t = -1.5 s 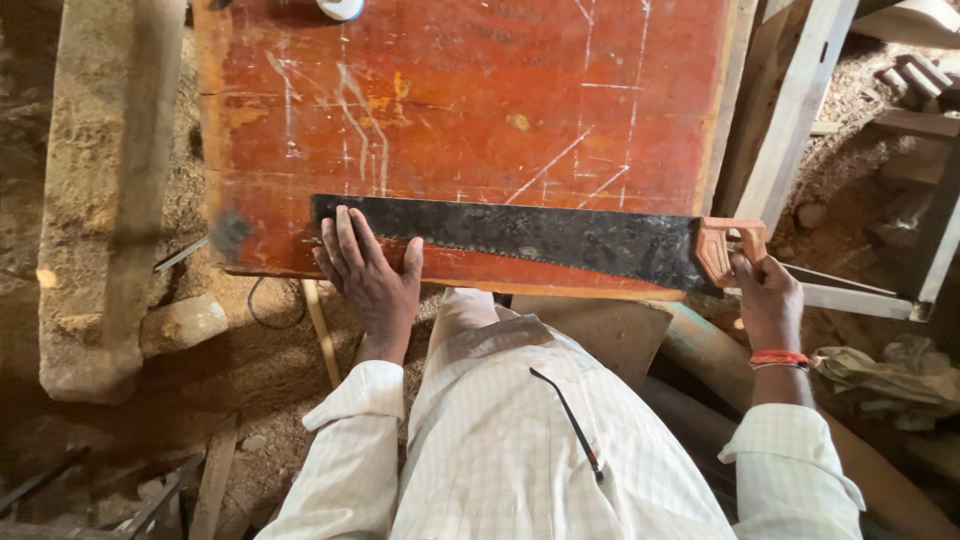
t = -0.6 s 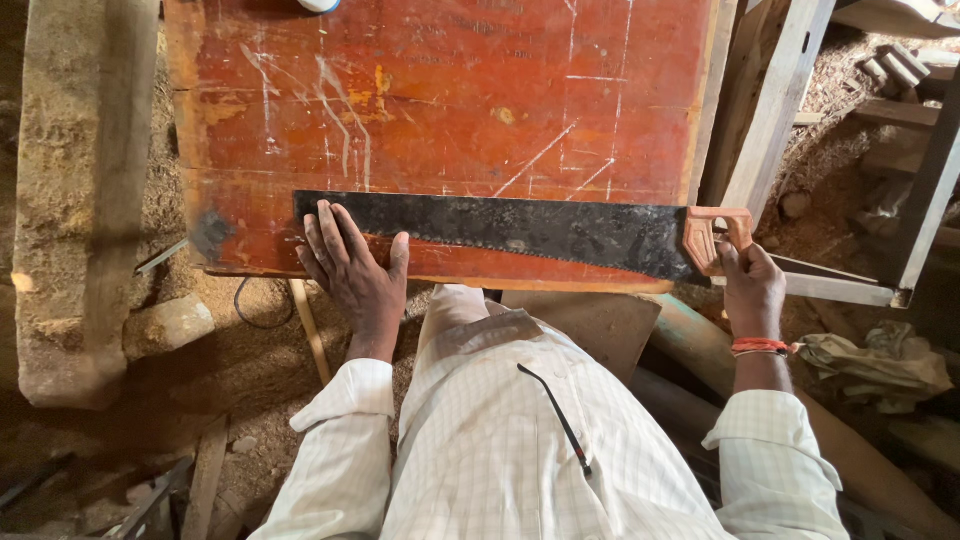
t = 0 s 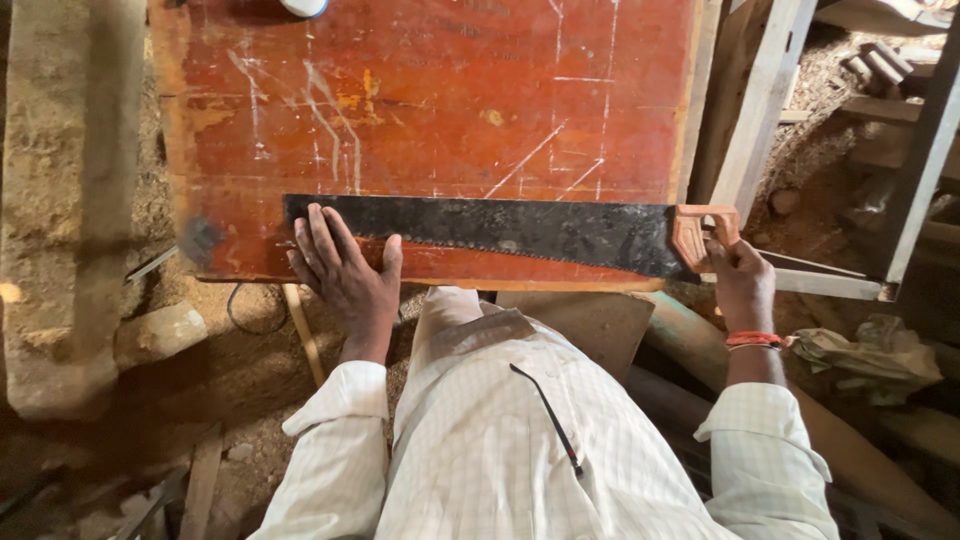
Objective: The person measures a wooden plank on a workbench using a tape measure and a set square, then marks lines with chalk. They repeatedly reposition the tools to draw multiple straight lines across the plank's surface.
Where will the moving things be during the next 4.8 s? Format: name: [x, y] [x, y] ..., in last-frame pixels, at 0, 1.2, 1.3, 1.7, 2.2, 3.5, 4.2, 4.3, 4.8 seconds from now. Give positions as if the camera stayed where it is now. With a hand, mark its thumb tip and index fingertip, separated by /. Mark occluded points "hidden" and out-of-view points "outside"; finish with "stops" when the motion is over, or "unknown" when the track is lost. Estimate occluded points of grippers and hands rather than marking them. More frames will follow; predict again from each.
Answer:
hand saw with black blade and wooden handle: [518, 226] [505, 230] [488, 232] [489, 221] [488, 223] [499, 208] [528, 196] [530, 211] [534, 248]
small white chalk piece: hidden [419, 205] [373, 183] [400, 134] [384, 183] [597, 165] [710, 208] [713, 245] [691, 315]
left hand: [397, 234]/[324, 205] [392, 235]/[319, 208] [391, 235]/[318, 209] [393, 232]/[319, 204] [394, 228]/[318, 201] [395, 215]/[320, 186] [380, 203]/[303, 169] [381, 202]/[306, 163] [464, 199]/[453, 162]
right hand: [711, 243]/[724, 260] [466, 195]/[454, 187] [406, 173]/[394, 172] [405, 142]/[405, 131] [387, 185]/[386, 174] [619, 163]/[610, 158] [721, 219]/[710, 212] [723, 252]/[714, 246] [702, 322]/[689, 313]

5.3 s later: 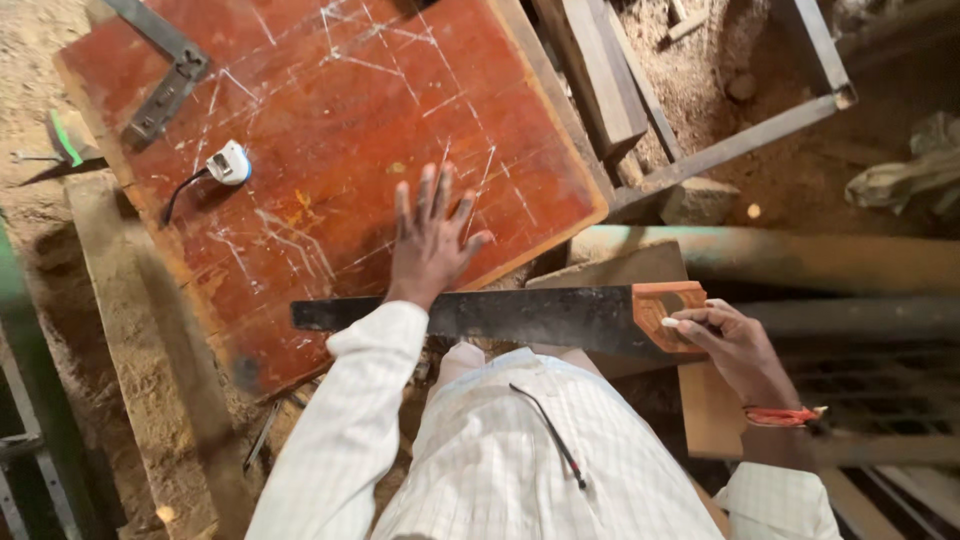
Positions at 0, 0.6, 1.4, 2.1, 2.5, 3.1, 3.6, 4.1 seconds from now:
hand saw with black blade and wooden handle: [502, 315] [489, 331] [485, 343] [497, 305] [479, 319] stops
small white chalk piece: [672, 322] [658, 348] [661, 362] [642, 417] [615, 456] stops
left hand: [486, 236]/[468, 192] [480, 223]/[455, 176] [362, 319]/[335, 301] [392, 270]/[339, 226] [408, 262]/[353, 213] stops
right hand: [682, 324]/[673, 324] [671, 354]/[661, 347] [671, 369]/[664, 360] [647, 427]/[642, 414] [621, 467]/[618, 455] [618, 474]/[611, 461] [617, 462]/[607, 455] [616, 464]/[608, 458]

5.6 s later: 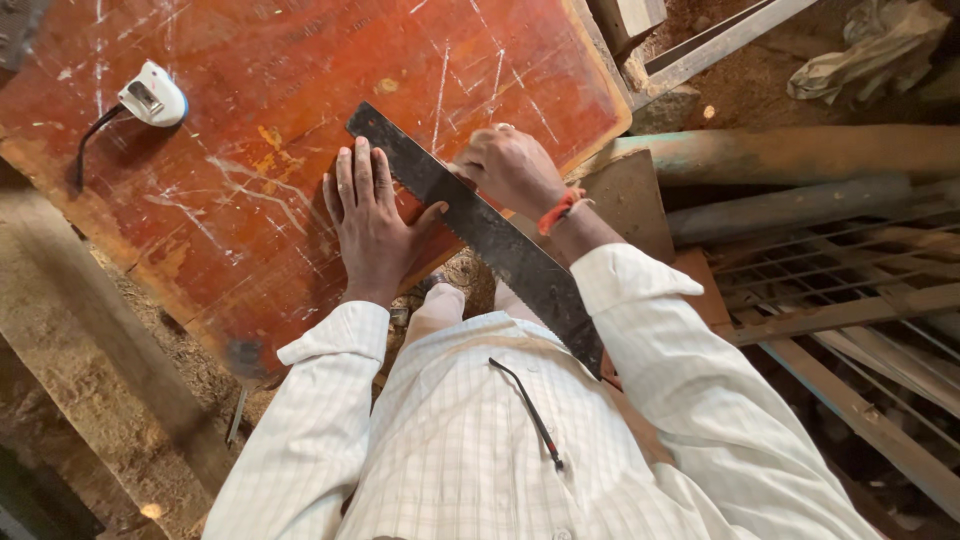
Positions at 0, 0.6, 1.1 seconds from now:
small white chalk piece: [453, 166] [597, 169] [669, 333]
right hand: [459, 168]/[462, 167] [602, 187]/[595, 178] [674, 335]/[654, 334]

